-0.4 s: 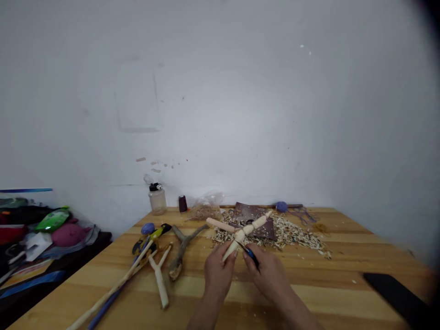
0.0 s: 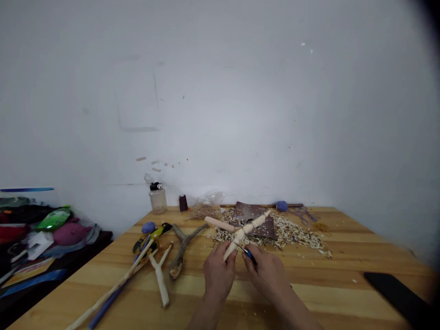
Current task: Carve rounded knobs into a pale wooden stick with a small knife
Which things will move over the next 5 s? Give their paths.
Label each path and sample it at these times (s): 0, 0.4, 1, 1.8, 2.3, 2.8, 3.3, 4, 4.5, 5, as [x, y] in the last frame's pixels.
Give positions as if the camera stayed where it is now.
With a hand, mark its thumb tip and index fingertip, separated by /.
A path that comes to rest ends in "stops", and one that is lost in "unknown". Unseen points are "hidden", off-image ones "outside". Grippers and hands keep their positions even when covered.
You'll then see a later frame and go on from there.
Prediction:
pale forked wooden stick with carved knobs: [241, 235] [233, 229] [243, 233] [247, 238] [247, 238] [243, 233] [238, 231] [244, 237] [248, 239] [249, 240]
blue and black utility knife: [252, 258] [256, 252] [261, 263] [261, 269] [266, 269] [264, 265] [263, 264] [259, 269] [264, 272] [267, 264]
left hand: [233, 252]/[234, 244] [230, 244]/[231, 245] [244, 254]/[245, 247] [249, 260]/[246, 255] [257, 270]/[253, 255] [244, 251]/[246, 252] [239, 248]/[239, 250] [247, 254]/[245, 247] [250, 260]/[247, 252] [257, 266]/[252, 258]
right hand: [248, 255]/[245, 254] [247, 250]/[247, 252] [247, 251]/[246, 250] [246, 253]/[252, 263] [252, 253]/[250, 252] [248, 248]/[248, 248] [245, 249]/[248, 251] [243, 252]/[242, 248] [247, 253]/[249, 253] unknown

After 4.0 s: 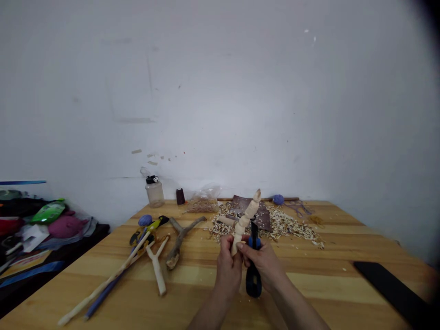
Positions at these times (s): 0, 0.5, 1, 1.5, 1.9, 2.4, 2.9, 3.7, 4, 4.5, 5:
pale forked wooden stick with carved knobs: [240, 229] [243, 231] [244, 232] [228, 224] [224, 226] [222, 231] [231, 223] [228, 222] [230, 223] [236, 226] [236, 224]
blue and black utility knife: [254, 259] [258, 262] [262, 254] [265, 247] [264, 251] [261, 242] [269, 237] [258, 241] [248, 247] [249, 253] [257, 254]
left hand: [242, 245]/[240, 239] [245, 251]/[242, 244] [251, 257]/[247, 249] [225, 235]/[227, 235] [226, 233]/[226, 244] [220, 232]/[231, 244] [226, 235]/[230, 232] [224, 236]/[229, 243] [226, 236]/[228, 243] [231, 238]/[233, 247] [231, 240]/[231, 246]

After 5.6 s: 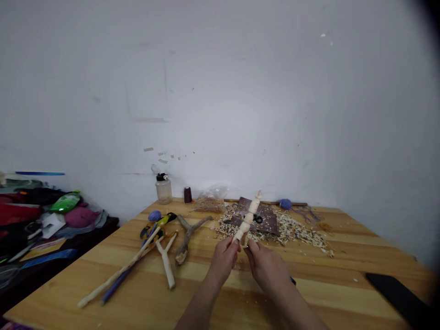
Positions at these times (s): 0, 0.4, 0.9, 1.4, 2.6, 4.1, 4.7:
blue and black utility knife: [263, 258] [263, 261] [260, 261] [256, 249] [252, 253] [267, 254] [265, 259]
right hand: [248, 250]/[250, 250] [248, 251]/[250, 254] [249, 251]/[248, 250] [250, 248]/[249, 243] [248, 249]/[248, 247] [255, 250]/[249, 241] [258, 253]/[251, 247]

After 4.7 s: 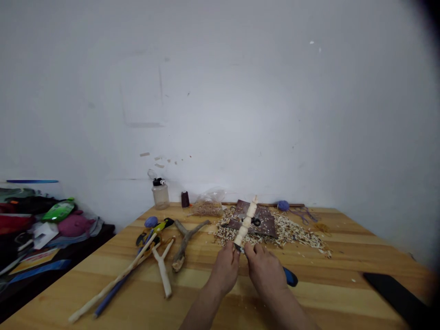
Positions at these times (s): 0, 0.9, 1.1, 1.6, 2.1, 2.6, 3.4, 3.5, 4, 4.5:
pale forked wooden stick with carved knobs: [243, 231] [243, 229] [243, 228] [243, 229] [243, 230] [243, 231] [240, 228] [241, 228] [233, 224] [232, 224]
blue and black utility knife: [263, 262] [254, 252] [261, 258] [266, 258] [266, 259] [266, 266] [256, 250] [254, 252] [253, 260] [246, 256]
left hand: [237, 250]/[240, 252] [239, 244]/[238, 252] [238, 243]/[239, 249] [237, 244]/[239, 248] [236, 246]/[238, 250] [234, 248]/[238, 250] [238, 244]/[235, 249] [238, 243]/[235, 249] [233, 239]/[232, 240] [232, 240]/[228, 245]
right hand: [256, 256]/[249, 251] [252, 251]/[246, 242] [252, 254]/[245, 245] [257, 255]/[247, 244] [257, 255]/[246, 243] [260, 260]/[245, 242] [252, 250]/[247, 240] [251, 251]/[246, 237] [249, 256]/[242, 246] [248, 257]/[244, 256]

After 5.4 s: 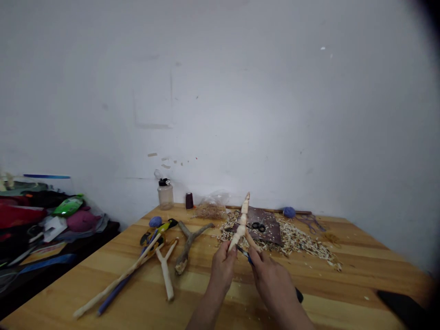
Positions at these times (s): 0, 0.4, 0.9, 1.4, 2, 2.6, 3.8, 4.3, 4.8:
pale forked wooden stick with carved knobs: [241, 230] [243, 232] [245, 234] [246, 235] [247, 236] [247, 236] [250, 238] [251, 243] [244, 233]
blue and black utility knife: [265, 270] [264, 271] [266, 273] [264, 275] [257, 263] [255, 260] [254, 261] [254, 262] [264, 253]
left hand: [237, 247]/[238, 250] [237, 248]/[239, 251] [237, 248]/[240, 253] [238, 253]/[240, 257] [237, 249]/[239, 257] [237, 249]/[240, 257] [239, 254]/[241, 256] [241, 257]/[239, 257] [241, 249]/[238, 252]
right hand: [262, 266]/[249, 251] [261, 266]/[249, 251] [261, 267]/[249, 255] [260, 267]/[251, 259] [253, 263]/[250, 253] [254, 262]/[249, 246] [253, 262]/[252, 245] [251, 261]/[250, 259] [256, 253]/[257, 258]

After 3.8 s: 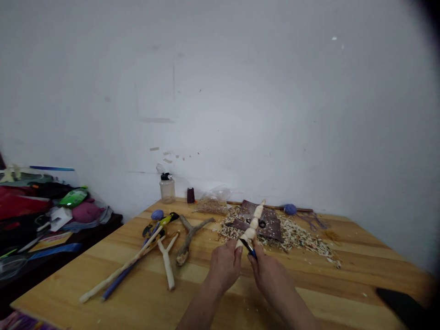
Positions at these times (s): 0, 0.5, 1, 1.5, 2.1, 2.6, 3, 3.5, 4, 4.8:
pale forked wooden stick with carved knobs: [250, 233] [251, 237] [245, 228] [246, 228] [242, 228] [255, 236] [252, 234] [243, 225] [245, 226] hidden
blue and black utility knife: [254, 255] [253, 256] [264, 248] [260, 252] [259, 252] [264, 265] [264, 263] [266, 260] [270, 260] [255, 258]
left hand: [239, 247]/[240, 250] [241, 251]/[239, 251] [241, 243]/[238, 245] [245, 245]/[240, 245] [243, 243]/[239, 248] [251, 261]/[248, 258] [244, 254]/[248, 254] [241, 244]/[243, 248] [242, 244]/[241, 250] unknown
right hand: [253, 256]/[252, 240] [251, 255]/[249, 253] [256, 247]/[256, 252] [255, 250]/[254, 246] [250, 252]/[248, 250] [248, 252]/[253, 262] [249, 251]/[250, 254] [258, 257]/[250, 243] [263, 255]/[253, 242] [252, 257]/[248, 251]

